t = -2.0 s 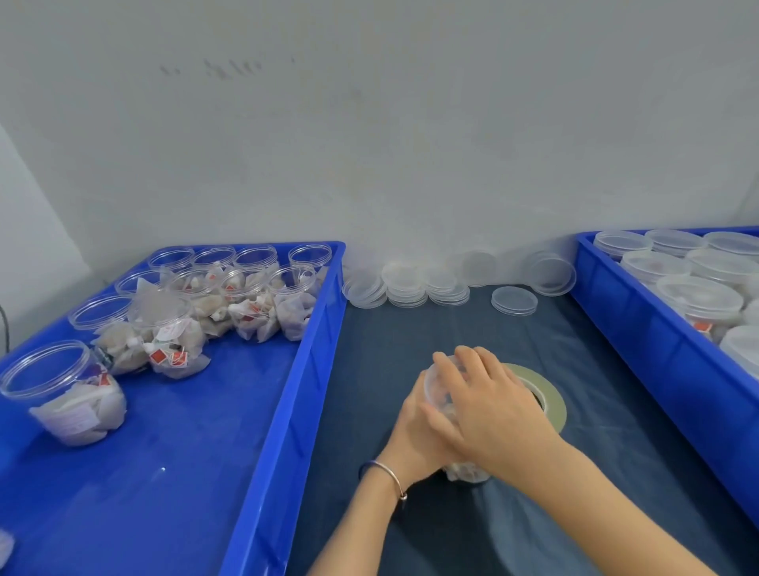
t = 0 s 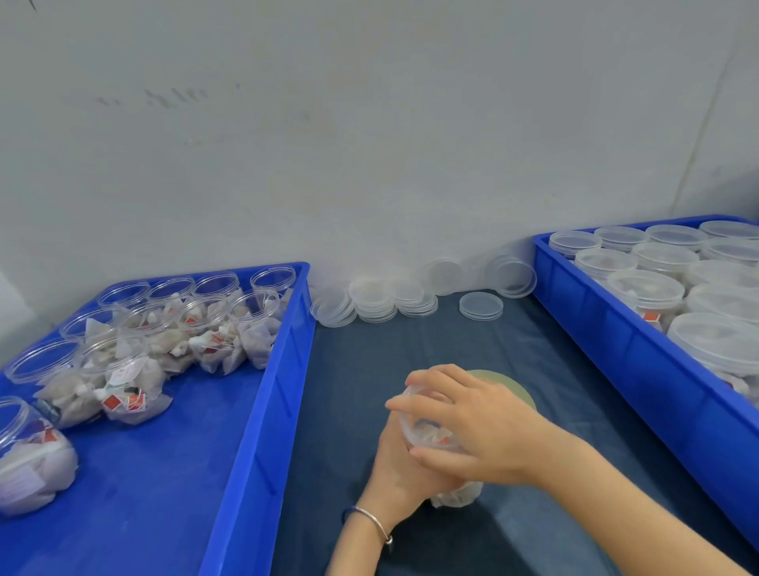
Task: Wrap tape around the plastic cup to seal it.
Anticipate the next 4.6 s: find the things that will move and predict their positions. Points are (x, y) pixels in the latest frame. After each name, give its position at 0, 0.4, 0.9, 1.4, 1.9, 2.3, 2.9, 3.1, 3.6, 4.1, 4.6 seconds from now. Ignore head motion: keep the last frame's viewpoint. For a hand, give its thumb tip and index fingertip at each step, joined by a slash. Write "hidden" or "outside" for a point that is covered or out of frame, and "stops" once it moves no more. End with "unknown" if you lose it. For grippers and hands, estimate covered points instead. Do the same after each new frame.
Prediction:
yellowish roll of clear tape: (491, 406) (491, 406) (522, 419) (496, 376) (506, 390) (507, 381) (507, 385) (515, 385) (512, 380) (519, 398) (553, 366)

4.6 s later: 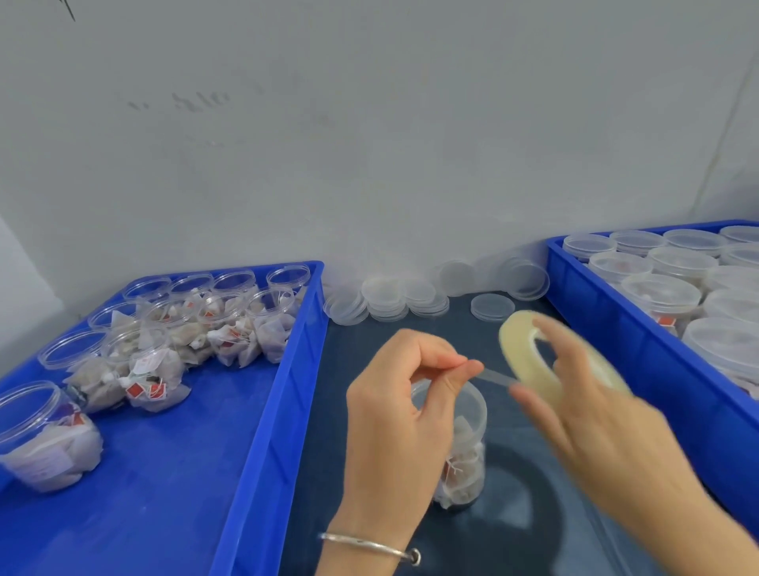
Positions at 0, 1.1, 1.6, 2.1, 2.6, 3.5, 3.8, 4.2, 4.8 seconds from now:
clear plastic cup of tea bags: (457, 451) (457, 451) (457, 451) (457, 451) (453, 445) (454, 442) (449, 442) (448, 446) (438, 441)
translucent round plastic lid: (449, 411) (449, 411) (449, 411) (449, 411) (453, 407) (449, 406) (444, 406) (443, 410) (434, 405)
yellowish roll of clear tape: (562, 365) (568, 420) (564, 420) (557, 424) (550, 424) (541, 473) (576, 466) (588, 367) (476, 347)
left hand: (470, 360)/(457, 370) (418, 456)/(411, 471) (415, 462)/(399, 476) (409, 446)/(402, 459) (420, 424)/(424, 394) (484, 461)/(437, 396) (474, 459)/(431, 394) (466, 466)/(428, 399) (455, 472)/(429, 394)
right hand: (535, 387)/(530, 314) (508, 440)/(485, 410) (509, 437)/(481, 411) (508, 436)/(477, 410) (512, 423)/(486, 416) (535, 488)/(519, 412) (594, 492)/(617, 496) (556, 382)/(602, 393) (449, 362)/(485, 370)

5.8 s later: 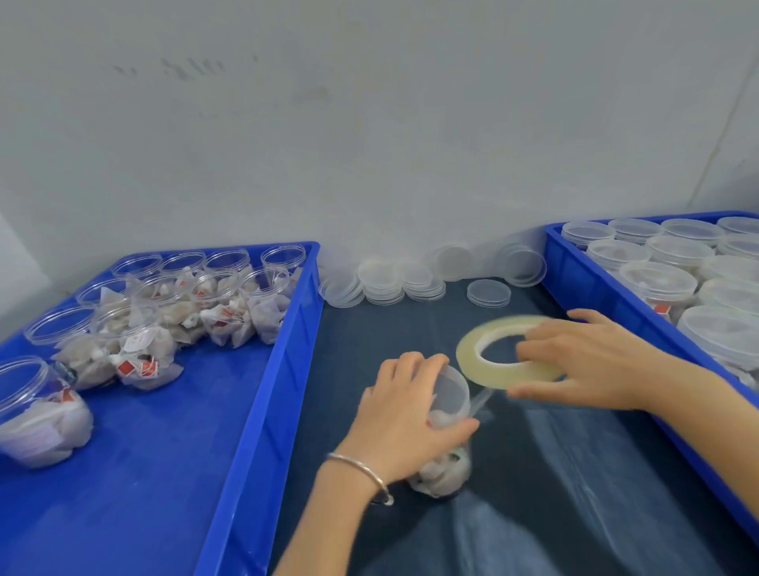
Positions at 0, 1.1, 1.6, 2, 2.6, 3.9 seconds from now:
clear plastic cup of tea bags: (439, 442) (429, 430) (417, 414) (419, 408) hidden (435, 370)
translucent round plastic lid: (436, 394) (424, 387) (408, 373) (412, 368) hidden (420, 326)
yellowish roll of clear tape: (512, 352) (474, 344) (480, 348) (481, 346) (487, 343) (531, 403)
left hand: (476, 420)/(450, 355) (462, 391)/(448, 351) (458, 389)/(445, 377) (461, 381)/(447, 368) (458, 381)/(449, 371) (444, 325)/(441, 323)
right hand: (508, 387)/(532, 380) (466, 371)/(493, 373) (463, 371)/(497, 380) (468, 370)/(499, 379) (464, 369)/(492, 373) (501, 413)/(522, 425)

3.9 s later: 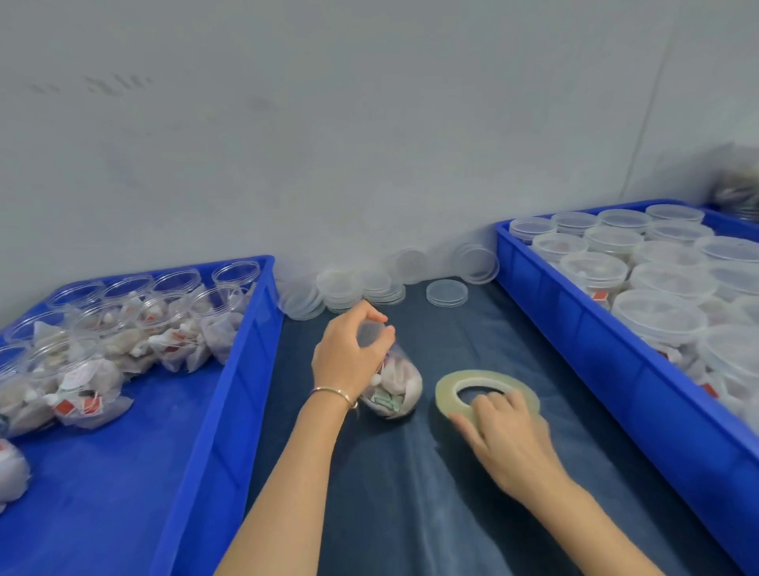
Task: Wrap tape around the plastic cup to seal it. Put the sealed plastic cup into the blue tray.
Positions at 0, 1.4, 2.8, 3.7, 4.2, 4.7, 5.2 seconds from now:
clear plastic cup of tea bags: (388, 375) (687, 267) hidden hidden (604, 281) stops
translucent round plastic lid: (369, 334) (707, 215) hidden hidden hidden hidden hidden
yellowish roll of clear tape: (486, 398) (469, 390) stops
clear plastic cup of tea bags: (8, 470) (8, 470) outside (260, 336) (389, 437) (391, 386) (391, 371)
translucent round plastic lid: (447, 292) (447, 292) (447, 292) (447, 292) (447, 292) (447, 292) (442, 312)
left hand: (395, 330)/(391, 328) (454, 332)/(476, 333) (31, 432)/outside (289, 322)/(293, 317) (428, 462)/(372, 383) (430, 399)/(379, 352) (425, 394)/(372, 348)
right hand: (457, 411)/(479, 420) (622, 283)/(733, 255) (92, 470)/(88, 416) (261, 419)/(309, 315) (401, 463)/(392, 391) (440, 322)/(449, 293) (441, 299)/(449, 302)

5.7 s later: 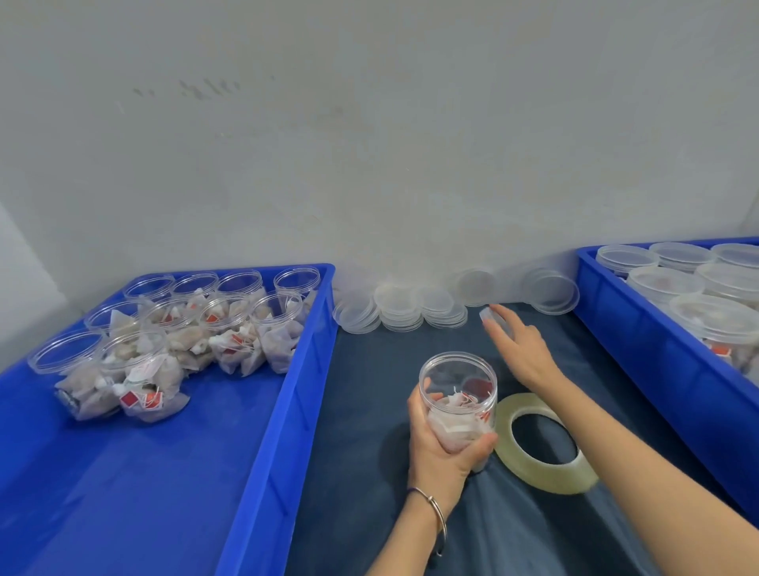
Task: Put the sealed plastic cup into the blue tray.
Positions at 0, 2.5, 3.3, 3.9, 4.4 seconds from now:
yellowish roll of clear tape: (547, 442) (547, 442) (579, 461) (592, 483) (585, 502)
clear plastic cup of tea bags: (459, 411) hidden (468, 464) stops
translucent round plastic lid: (496, 323) hidden (466, 422) stops

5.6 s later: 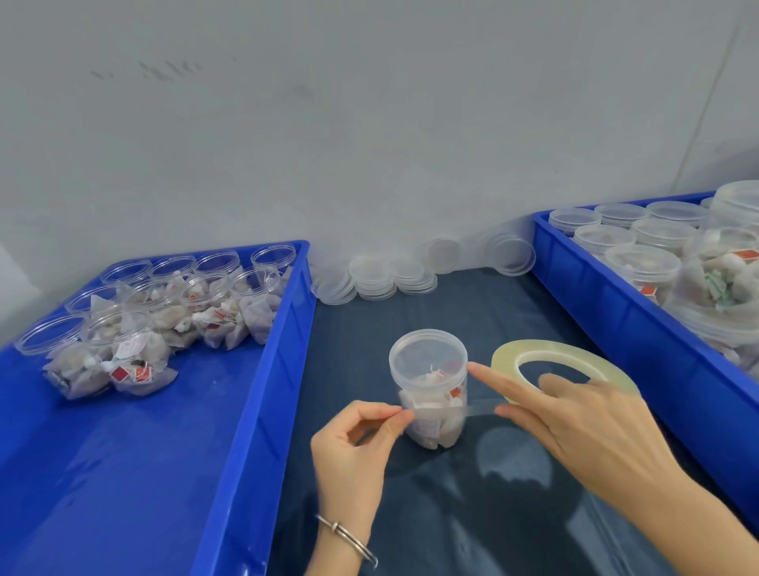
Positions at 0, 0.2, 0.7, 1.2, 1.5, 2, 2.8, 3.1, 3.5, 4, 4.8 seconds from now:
yellowish roll of clear tape: (563, 376) (556, 368) (551, 371) (544, 370) (532, 367) (522, 366) (553, 385) (541, 351) (473, 341) (504, 353) (504, 327)
clear plastic cup of tea bags: (431, 395) (431, 395) (431, 395) (431, 395) (431, 395) (436, 389) (429, 394) (431, 425) (427, 422) (431, 425) (431, 416)
translucent round plastic lid: (428, 360) (428, 360) (428, 360) (428, 360) (428, 360) (437, 353) (425, 361) (427, 391) (422, 391) (424, 395) (428, 382)
left hand: (409, 414)/(404, 411) (400, 407)/(398, 416) (399, 404)/(396, 411) (397, 398)/(396, 407) (400, 389)/(395, 398) (403, 367)/(410, 345) (452, 413)/(412, 361) (436, 461)/(416, 365) (423, 456)/(411, 355) (491, 444)/(409, 343) (425, 426)/(463, 356)
right hand: (504, 397)/(481, 363) (496, 387)/(477, 360) (488, 386)/(469, 362) (485, 384)/(467, 360) (485, 377)/(462, 355) (487, 373)/(454, 350) (566, 420)/(573, 418) (532, 371)/(559, 378) (463, 359)/(489, 362) (493, 398)/(497, 385) (488, 346)/(513, 349)

